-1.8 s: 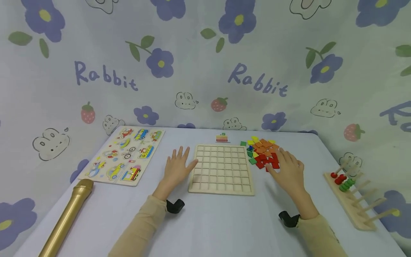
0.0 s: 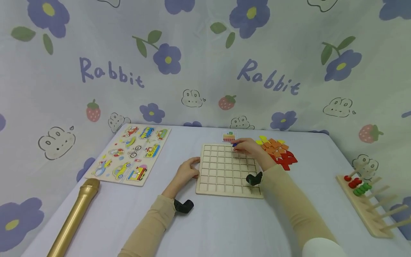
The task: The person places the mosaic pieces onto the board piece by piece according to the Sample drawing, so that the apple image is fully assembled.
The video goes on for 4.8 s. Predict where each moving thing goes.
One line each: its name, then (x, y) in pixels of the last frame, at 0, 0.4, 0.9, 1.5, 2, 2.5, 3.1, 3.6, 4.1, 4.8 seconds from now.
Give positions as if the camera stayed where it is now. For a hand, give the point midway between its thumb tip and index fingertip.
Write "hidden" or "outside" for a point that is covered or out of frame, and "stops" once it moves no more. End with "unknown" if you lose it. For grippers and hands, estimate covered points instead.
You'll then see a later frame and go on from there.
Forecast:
blue mosaic piece: (234, 145) (223, 150) (223, 150) (221, 153) stops
green mosaic piece: (259, 149) (259, 149) (259, 149) (259, 149) (259, 149) (259, 149) (259, 150) (255, 147) (230, 146) (229, 149)
right hand: (230, 145) (219, 150) (219, 150) (215, 151) (218, 150) (251, 146) (258, 150) (253, 145) (228, 144) (228, 147)

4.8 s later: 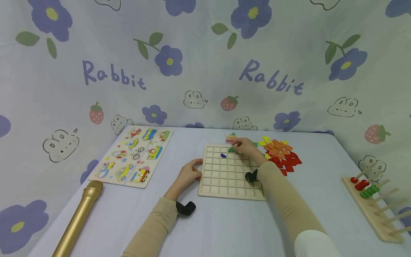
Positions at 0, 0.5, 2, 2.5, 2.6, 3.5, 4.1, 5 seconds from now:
green square mosaic piece: (255, 144) hidden (240, 147) (238, 150) stops
green mosaic piece: (261, 156) (261, 156) (261, 156) (261, 156) (261, 156) (261, 156) (262, 154) (237, 155)
right hand: (231, 148) (246, 143) (239, 146) (237, 149) (237, 149) (258, 152) (258, 153) (235, 154)

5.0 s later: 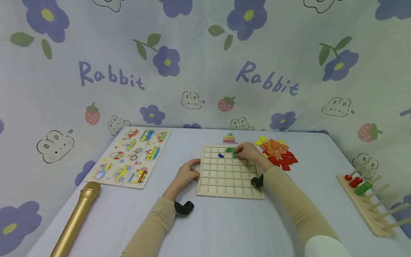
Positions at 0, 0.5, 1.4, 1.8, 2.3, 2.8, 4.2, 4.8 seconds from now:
green mosaic piece: hidden hidden (261, 163) (262, 162) (236, 151) (229, 154) stops
right hand: (233, 154) (236, 152) (258, 163) (259, 161) (237, 152) (227, 152) (234, 152) (263, 151)

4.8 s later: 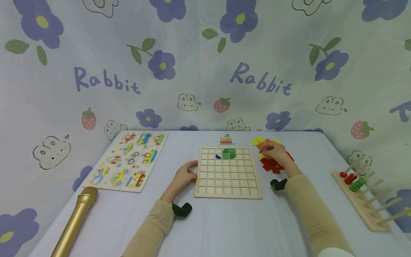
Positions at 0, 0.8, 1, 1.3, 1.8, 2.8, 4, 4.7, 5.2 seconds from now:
yellow mosaic piece: (261, 156) (261, 158) (261, 158) (260, 157) (239, 150) (204, 162) stops
right hand: (259, 151) (257, 158) (258, 159) (258, 156) (235, 148) (201, 161) (228, 149) (251, 143) (252, 144)

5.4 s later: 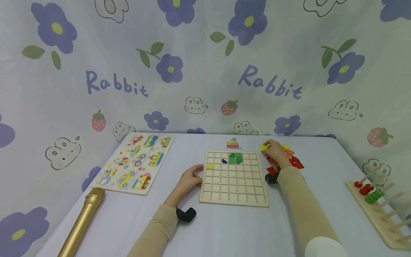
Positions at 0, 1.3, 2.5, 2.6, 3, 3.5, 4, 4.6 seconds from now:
yellow mosaic piece: (264, 148) (218, 164) stops
yellow mosaic piece: (286, 148) (286, 148) (286, 148) (286, 148) (286, 148) (286, 148) (286, 146) (262, 144)
right hand: (261, 149) (215, 164) (230, 156) (237, 154) (259, 146) (282, 145) (283, 147) (259, 143)

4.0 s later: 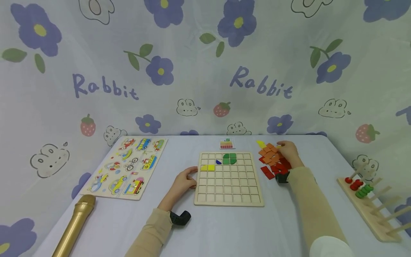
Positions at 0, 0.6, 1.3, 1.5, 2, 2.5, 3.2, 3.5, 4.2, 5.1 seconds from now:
yellow mosaic piece: (279, 146) (255, 144) (217, 167) stops
yellow mosaic piece: (259, 143) (259, 143) (259, 143) (259, 143) (259, 143) (259, 143) (259, 143) (259, 143) (259, 151) (246, 149)
right hand: (276, 147) (252, 143) (215, 166) (214, 166) (214, 165) (234, 154) (262, 142) (260, 141) (258, 152) (243, 148)

